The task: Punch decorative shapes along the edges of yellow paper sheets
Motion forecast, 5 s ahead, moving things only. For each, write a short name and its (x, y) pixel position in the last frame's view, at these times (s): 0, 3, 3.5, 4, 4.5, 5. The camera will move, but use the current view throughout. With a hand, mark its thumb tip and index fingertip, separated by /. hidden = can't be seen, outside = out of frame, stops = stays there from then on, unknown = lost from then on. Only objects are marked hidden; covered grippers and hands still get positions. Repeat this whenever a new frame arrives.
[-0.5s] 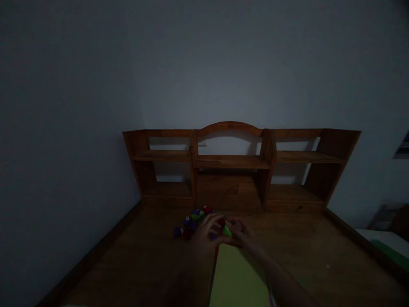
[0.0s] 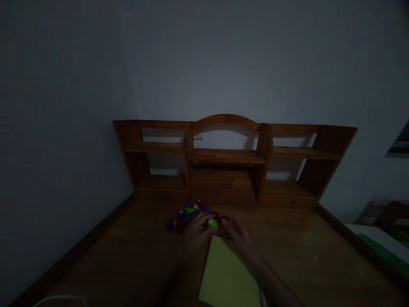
yellow paper sheet: (230, 272) hidden (239, 226) (239, 226) (239, 225) (232, 236)
green craft punch: (212, 223) (203, 230) (203, 230) (202, 220) stops
left hand: (216, 228)/(217, 218) (200, 213)/(201, 213) (204, 234)/(205, 226) (205, 225)/(204, 220) unknown

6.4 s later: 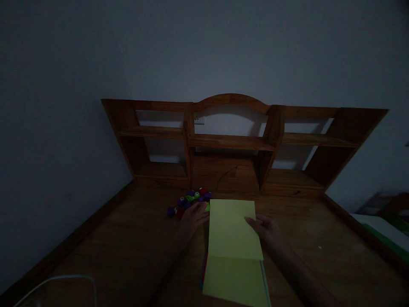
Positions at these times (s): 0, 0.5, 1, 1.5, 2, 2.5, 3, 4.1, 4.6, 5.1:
yellow paper sheet: (234, 228) (234, 228) (234, 228) (234, 229) (234, 237) (234, 237) (236, 234) (236, 241) stops
left hand: (207, 204)/(206, 203) (207, 207)/(206, 204) (204, 204)/(205, 204) (207, 206)/(207, 205) (207, 205)/(209, 208) (210, 212)/(212, 211) (212, 216)/(213, 210) (214, 218)/(213, 210) stops
right hand: (249, 219)/(244, 221) (249, 218)/(244, 220) (249, 219)/(244, 219) (249, 219)/(243, 221) (248, 223)/(242, 225) (247, 224)/(241, 225) (248, 220)/(244, 224) (247, 224)/(245, 228) stops

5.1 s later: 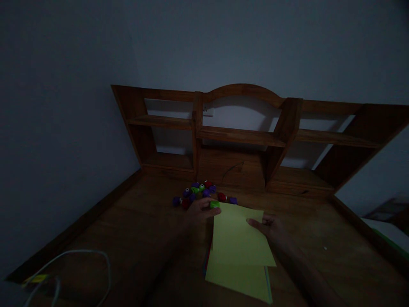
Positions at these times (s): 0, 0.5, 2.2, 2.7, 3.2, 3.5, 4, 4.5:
yellow paper sheet: (241, 235) (241, 235) (242, 232) (242, 232) (245, 227) (252, 221) (252, 219) (255, 215)
green craft punch: (215, 205) (214, 204) (211, 200) (209, 200) (208, 201) (203, 199) (208, 207) hidden
left hand: (221, 211)/(219, 205) (221, 210)/(219, 206) (217, 201)/(217, 200) (215, 200)/(214, 199) (208, 194)/(213, 201) (201, 192)/(208, 201) (209, 198)/(209, 210) unknown
right hand: (251, 220)/(249, 223) (251, 220)/(248, 222) (252, 218)/(248, 219) (252, 218)/(249, 220) (255, 215)/(252, 216) (262, 212)/(257, 212) (261, 211)/(259, 210) (266, 210)/(262, 209)

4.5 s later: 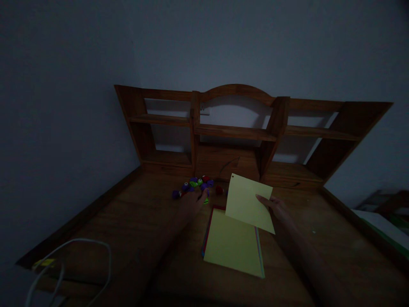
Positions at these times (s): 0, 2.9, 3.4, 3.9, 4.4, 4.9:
yellow paper sheet: (250, 203) (253, 202) (249, 206) (247, 209) (243, 211) (242, 211)
purple craft punch: hidden (204, 190) (205, 194) (202, 180) (211, 188) (213, 189)

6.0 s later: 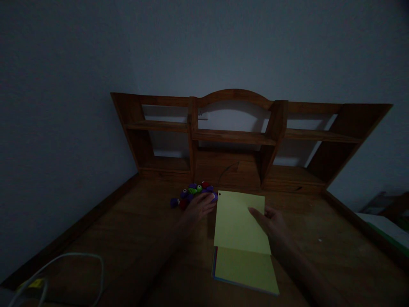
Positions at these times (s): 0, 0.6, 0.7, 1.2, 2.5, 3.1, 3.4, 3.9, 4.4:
left hand: (212, 196)/(214, 195) (218, 201)/(218, 198) (218, 203)/(218, 198) (219, 204)/(218, 199) (219, 203)/(221, 201) (219, 203)/(220, 201) (219, 203)/(220, 202) (220, 205)/(222, 204) (220, 205)/(220, 201)

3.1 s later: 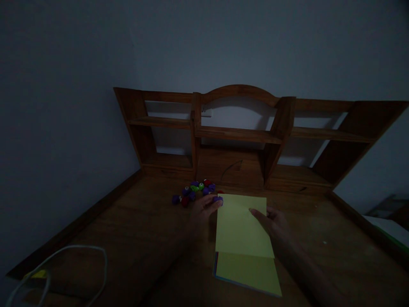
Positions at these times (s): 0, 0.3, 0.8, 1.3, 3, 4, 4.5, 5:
yellow paper sheet: (243, 224) (243, 225) (244, 226) (243, 226) (252, 225) (253, 227) (250, 229) (249, 230)
purple craft punch: (219, 200) (218, 200) (219, 201) (218, 202) (204, 196) (202, 200) hidden hidden
left hand: (221, 201)/(223, 199) (221, 201)/(223, 201) (223, 203)/(225, 202) (222, 203)/(222, 200) (210, 198)/(209, 195) (211, 195)/(211, 197) (226, 210)/(225, 208) (225, 208)/(224, 208)

